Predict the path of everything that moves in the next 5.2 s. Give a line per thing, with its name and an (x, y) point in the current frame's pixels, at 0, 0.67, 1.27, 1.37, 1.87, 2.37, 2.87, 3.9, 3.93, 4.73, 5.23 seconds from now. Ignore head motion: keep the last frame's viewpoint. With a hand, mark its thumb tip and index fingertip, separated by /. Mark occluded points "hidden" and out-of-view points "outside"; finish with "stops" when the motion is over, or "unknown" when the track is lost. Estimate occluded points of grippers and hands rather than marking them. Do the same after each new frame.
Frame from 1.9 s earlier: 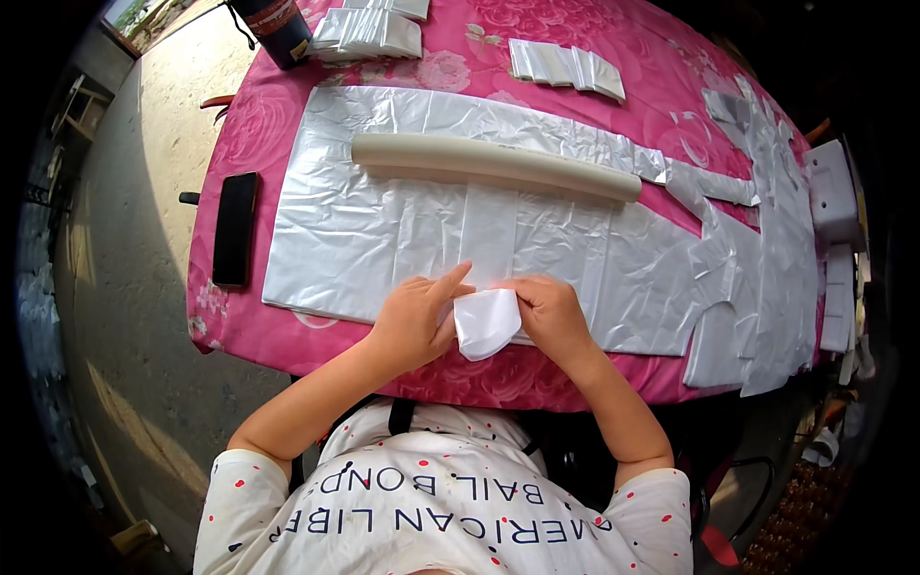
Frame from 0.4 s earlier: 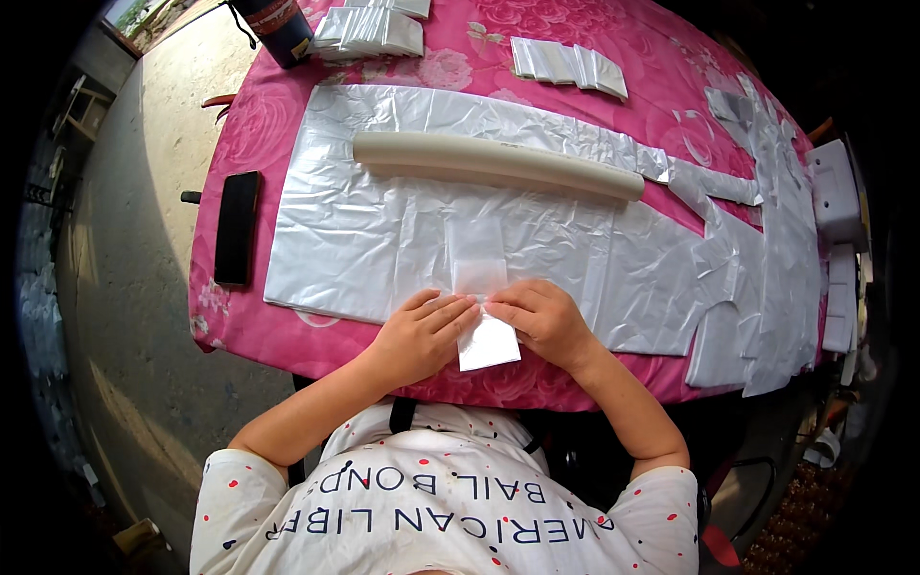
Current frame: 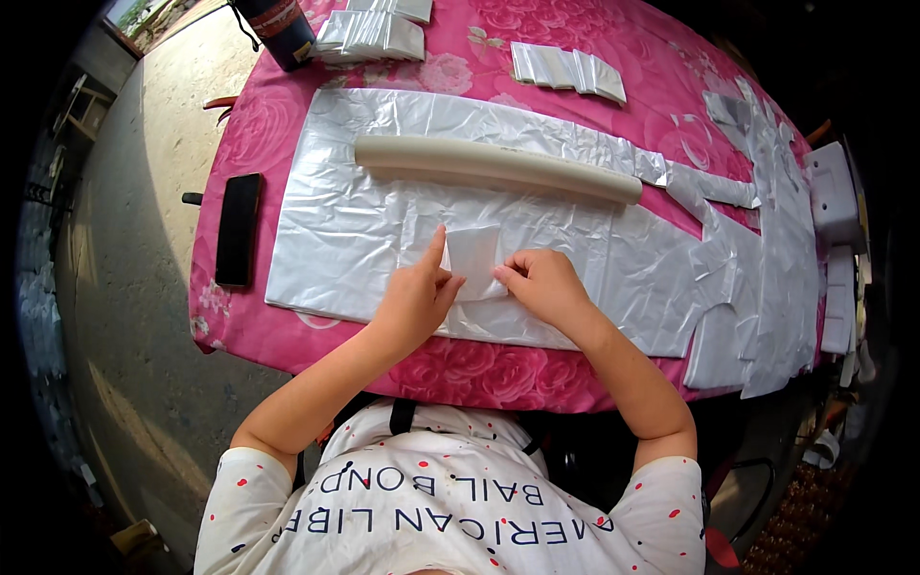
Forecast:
white plastic bag: (474, 263) (481, 261) (477, 261) (478, 260) (361, 339) (480, 198) (584, 88) hidden hidden hidden hidden
small stack of folded white bags: (568, 70) (568, 70) (568, 70) (568, 70) (568, 70) (568, 70) (568, 70) (549, 64) (554, 69) (502, 261) (502, 253)
left hand: (458, 283)/(440, 230) (518, 326)/(479, 234) (501, 342)/(483, 261) (471, 375)/(478, 320) (364, 393)/(379, 391) (354, 411)/(356, 408) (421, 161)/(420, 123) (554, 81)/(530, 61) (555, 101)/(524, 69) (496, 285)/(495, 246) (488, 307)/(458, 211)
right hand: (498, 273)/(503, 275) (499, 267)/(510, 285) (531, 296)/(545, 280) (507, 279)/(520, 262) (347, 369)/(343, 313) (337, 413)/(313, 364) (605, 86)/(603, 85) (548, 91)/(562, 76) (543, 114)/(561, 86) (514, 288)/(531, 202) (504, 282)/(512, 234)

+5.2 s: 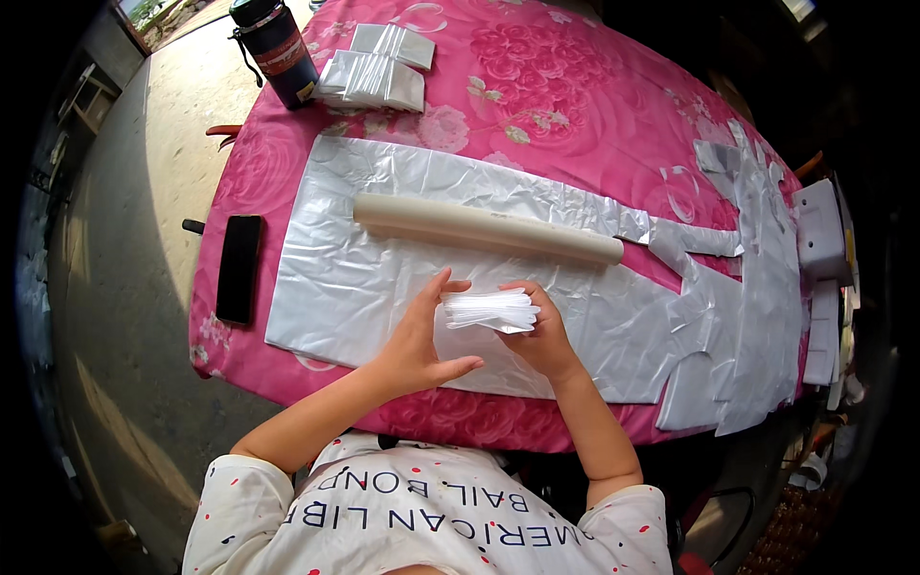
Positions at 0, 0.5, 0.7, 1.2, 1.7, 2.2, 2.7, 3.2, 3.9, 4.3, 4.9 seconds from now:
small stack of folded white bags: (489, 312) (492, 308) (490, 118) (456, 42) (419, 49) stops
dark blue thermos with red label: (277, 52) (277, 52) (277, 52) (277, 52) (277, 52) (277, 52) (277, 52) (289, 45) (292, 34) (305, 23) (304, 26)
left hand: (474, 359)/(450, 273) (468, 324)/(479, 280) (471, 147)/(463, 119) (461, 58)/(441, 52) (408, 74)/(401, 45) (380, 133)/(373, 90) (317, 123)/(291, 91) (311, 78)/(289, 65) (315, 69)/(290, 64) (328, 56)/(308, 46) (329, 64)/(306, 48)
right hand: (490, 335)/(499, 292) (513, 319)/(510, 286) (508, 152)/(528, 111) (437, 82)/(478, 35) (411, 84)/(458, 33) (425, 113)/(465, 66) (400, 139)/(436, 90) (413, 142)/(442, 88) (415, 144)/(441, 91) (413, 144)/(441, 91) (383, 122)/(427, 79)

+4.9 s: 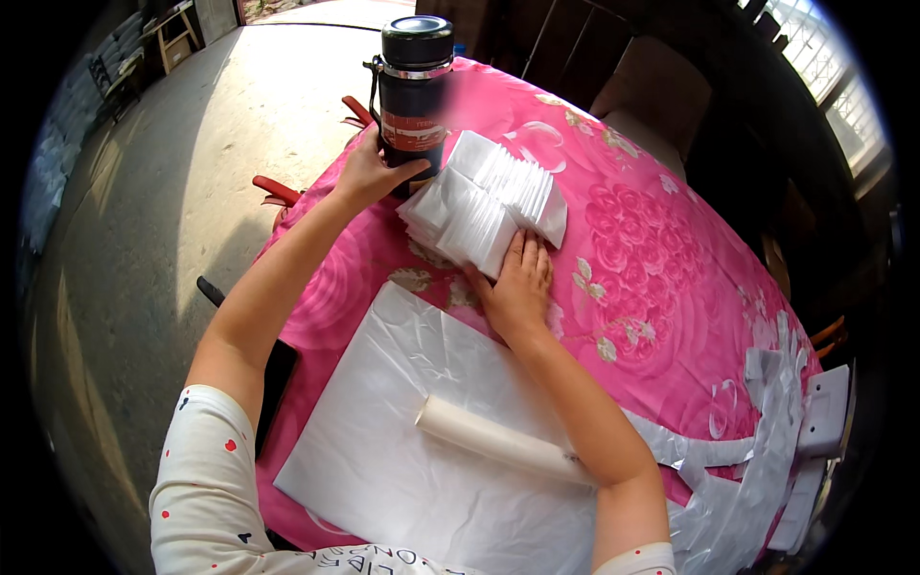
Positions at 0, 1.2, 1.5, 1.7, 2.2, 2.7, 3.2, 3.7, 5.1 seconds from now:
cream plastic tube: (517, 448) (565, 479) (544, 523) (549, 530) (560, 530) (569, 539) (574, 551) (576, 552) (576, 533)
white plastic bag: hidden (489, 394) (489, 394) (489, 394) (489, 394) (489, 394) (500, 414) (496, 408) (494, 422)
left hand: (424, 166)/(402, 129) (436, 518)/(446, 502) (518, 561)/(550, 524) (520, 567)/(556, 529) (532, 565)/(568, 528) outside/(580, 544) outside/(596, 564) (565, 568)/(564, 561) (548, 536)/(576, 512)
right hand: (466, 268)/(529, 230) (554, 518)/(593, 481) (539, 541)/(567, 512) (587, 530)/(612, 504) (671, 527)/(693, 513) (693, 531)/(706, 522) (649, 558)/(656, 566) (579, 570)/(592, 561) outside

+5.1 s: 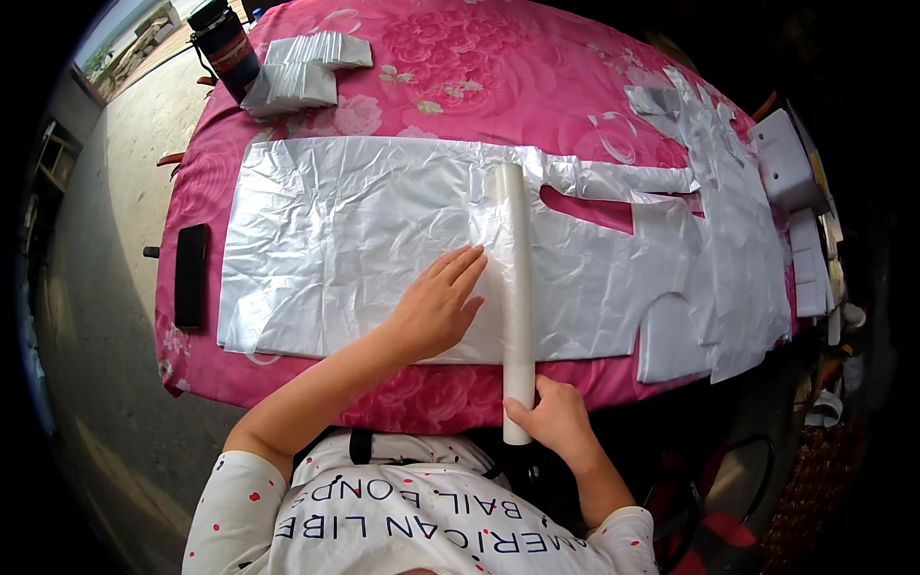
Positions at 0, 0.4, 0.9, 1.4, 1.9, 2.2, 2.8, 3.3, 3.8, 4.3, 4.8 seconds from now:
cream plastic tube: (516, 299) (510, 296) (509, 296) (509, 296) (509, 296) (509, 296) (439, 287) (314, 275) (264, 265) (333, 234) (314, 238)
white plastic bag: (410, 247) (412, 250) (409, 249) (410, 243) (378, 239) (373, 240) (348, 250) (295, 258) (257, 244) (321, 198) (298, 214)
left hand: (468, 297)/(477, 256) (487, 307)/(491, 263) (487, 309)/(488, 263) (491, 312)/(491, 262) (489, 302)/(487, 253) (468, 176)/(473, 172) (318, 196)/(337, 187) (231, 376)/(242, 356) (294, 397)/(255, 356) (322, 410)/(335, 368) (342, 398)/(332, 367)
right hand: (504, 401)/(527, 394) (504, 301)/(527, 311) (610, 148)/(599, 143) (577, 67)/(549, 41) (284, 279)/(288, 231) (508, 275)/(513, 234) (387, 344)/(375, 293) (310, 319)/(288, 290) (246, 274)/(249, 223) (272, 241)/(303, 209) (314, 325)/(331, 307)

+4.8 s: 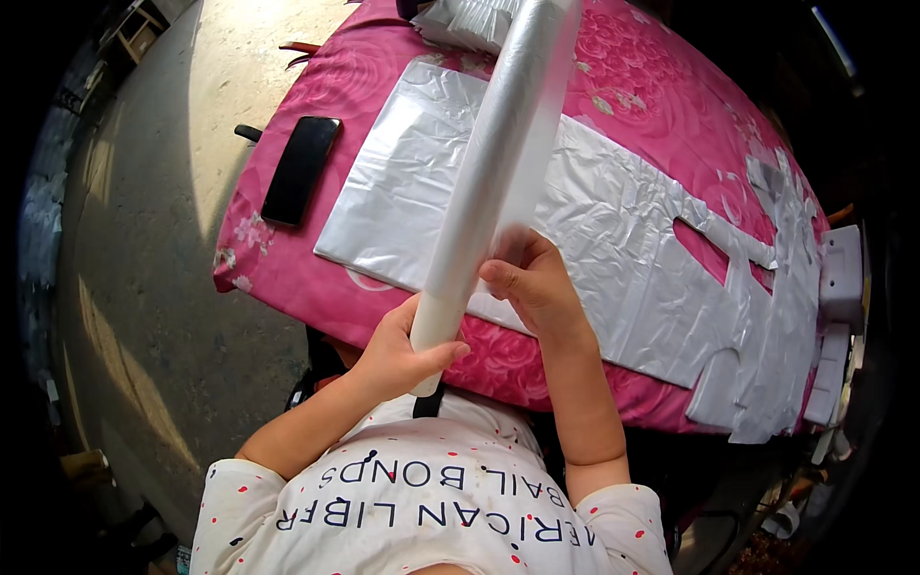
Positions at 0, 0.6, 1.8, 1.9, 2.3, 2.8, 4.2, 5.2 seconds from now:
cream plastic tube: (486, 180) (509, 211) (457, 331) (457, 331) (447, 351) (507, 309) (567, 310) (604, 181)
white plastic bag: (500, 151) (525, 176) (486, 306) (486, 307) (589, 266) (570, 257) (562, 247) (566, 281)
left hand: (466, 351)/(460, 316) (447, 360)/(488, 343) (402, 382)/(404, 383) (403, 385)/(406, 383) (382, 413)/(392, 392) (463, 322)/(486, 279) (521, 406)/(557, 358) (506, 396)/(548, 359)
right hand: (479, 268)/(495, 256) (464, 315)/(462, 283) (572, 241)/(570, 247) (571, 243)/(570, 250) (673, 211)/(672, 214) (640, 182)/(637, 185) (593, 328)/(591, 292) (563, 323)/(549, 297)

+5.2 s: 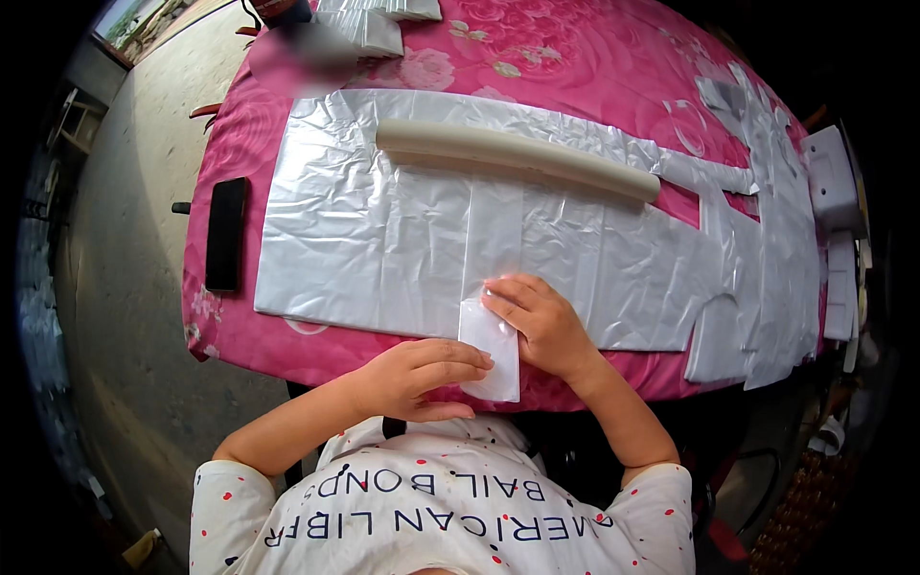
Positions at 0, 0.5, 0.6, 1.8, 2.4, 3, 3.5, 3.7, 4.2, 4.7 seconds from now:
white plastic bag: (493, 280) (497, 258) (499, 234) (494, 271) (482, 248) (483, 249) (488, 247) (486, 246) (351, 374) (407, 296)
left hand: (460, 412)/(489, 370) (472, 324)/(471, 249) (478, 310)/(467, 237) (473, 317)/(498, 293) (465, 270)/(440, 216) (520, 295)/(489, 218) (516, 307)/(479, 216) (456, 356)/(445, 293) (363, 398)/(378, 399) (373, 389)/(364, 361)
right hand: (515, 318)/(489, 296) (516, 290)/(512, 280) (514, 273)/(515, 277) (519, 293)/(504, 284) (509, 255)/(512, 259) (508, 247)/(514, 262) (537, 272)/(547, 257) (486, 255)/(492, 210) (339, 414)/(328, 348) (425, 283)/(421, 275)

